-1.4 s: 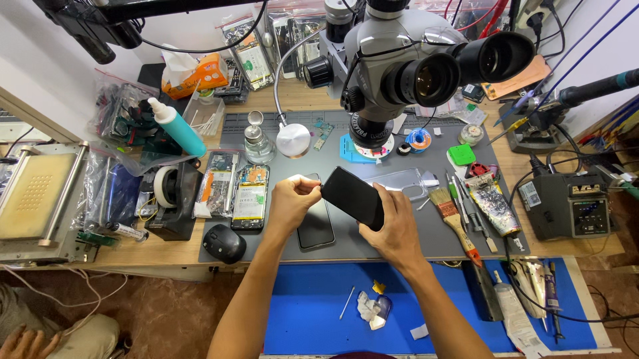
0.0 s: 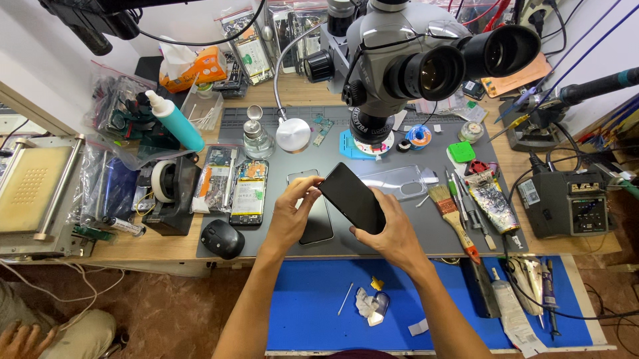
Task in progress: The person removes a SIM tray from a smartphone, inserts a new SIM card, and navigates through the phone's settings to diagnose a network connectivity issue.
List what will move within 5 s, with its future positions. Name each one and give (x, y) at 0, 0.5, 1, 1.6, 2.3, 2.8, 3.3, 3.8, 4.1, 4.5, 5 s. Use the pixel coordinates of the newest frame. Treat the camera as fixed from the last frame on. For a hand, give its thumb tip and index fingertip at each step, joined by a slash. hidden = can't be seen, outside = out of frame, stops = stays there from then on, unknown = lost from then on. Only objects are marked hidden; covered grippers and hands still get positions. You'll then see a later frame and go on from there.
black smartphone: (352, 197) (350, 201) (346, 204) (336, 203) (336, 201) (336, 198) (337, 199) (339, 199) (340, 200) (345, 201) (345, 203)
left hand: (318, 191)/(323, 179) (315, 195)/(320, 180) (323, 201)/(336, 182) (315, 198)/(329, 180) (316, 196)/(330, 182) (316, 194)/(330, 180) (318, 195)/(331, 180) (321, 196)/(336, 187) (322, 196)/(337, 188) (325, 196)/(342, 188) (325, 201)/(341, 194)
right hand: (351, 234)/(369, 186) (344, 235)/(365, 193) (358, 224)/(369, 197) (356, 219)/(358, 195) (343, 237)/(358, 194) (341, 232)/(359, 192) (353, 220)/(359, 191) (350, 225)/(361, 192) (360, 208)/(361, 193) (371, 208)/(365, 194) (369, 210)/(363, 196)

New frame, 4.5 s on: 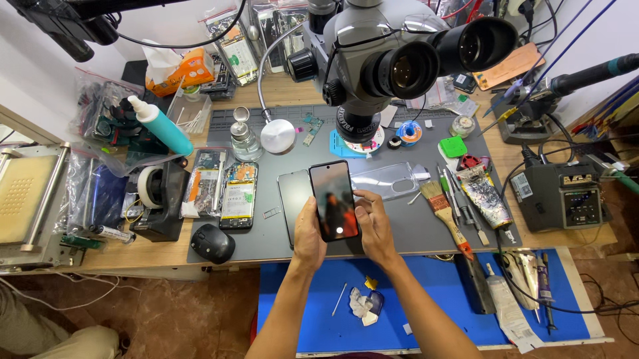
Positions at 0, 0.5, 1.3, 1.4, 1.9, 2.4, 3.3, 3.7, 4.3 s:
black smartphone: (334, 200) (334, 203) (354, 197) (358, 199) (359, 201) (359, 202) stops
left hand: (314, 197)/(330, 188) (314, 201)/(330, 194) (334, 197)/(349, 191) (339, 197)/(354, 193) (340, 199)/(355, 198) (341, 198)/(357, 196) (336, 198)/(354, 196) stops
right hand: (360, 208)/(354, 194) (358, 210)/(352, 195) (373, 205)/(372, 190) (373, 206)/(374, 192) (367, 208)/(377, 196) (367, 208)/(376, 197) (372, 213)/(374, 197) stops

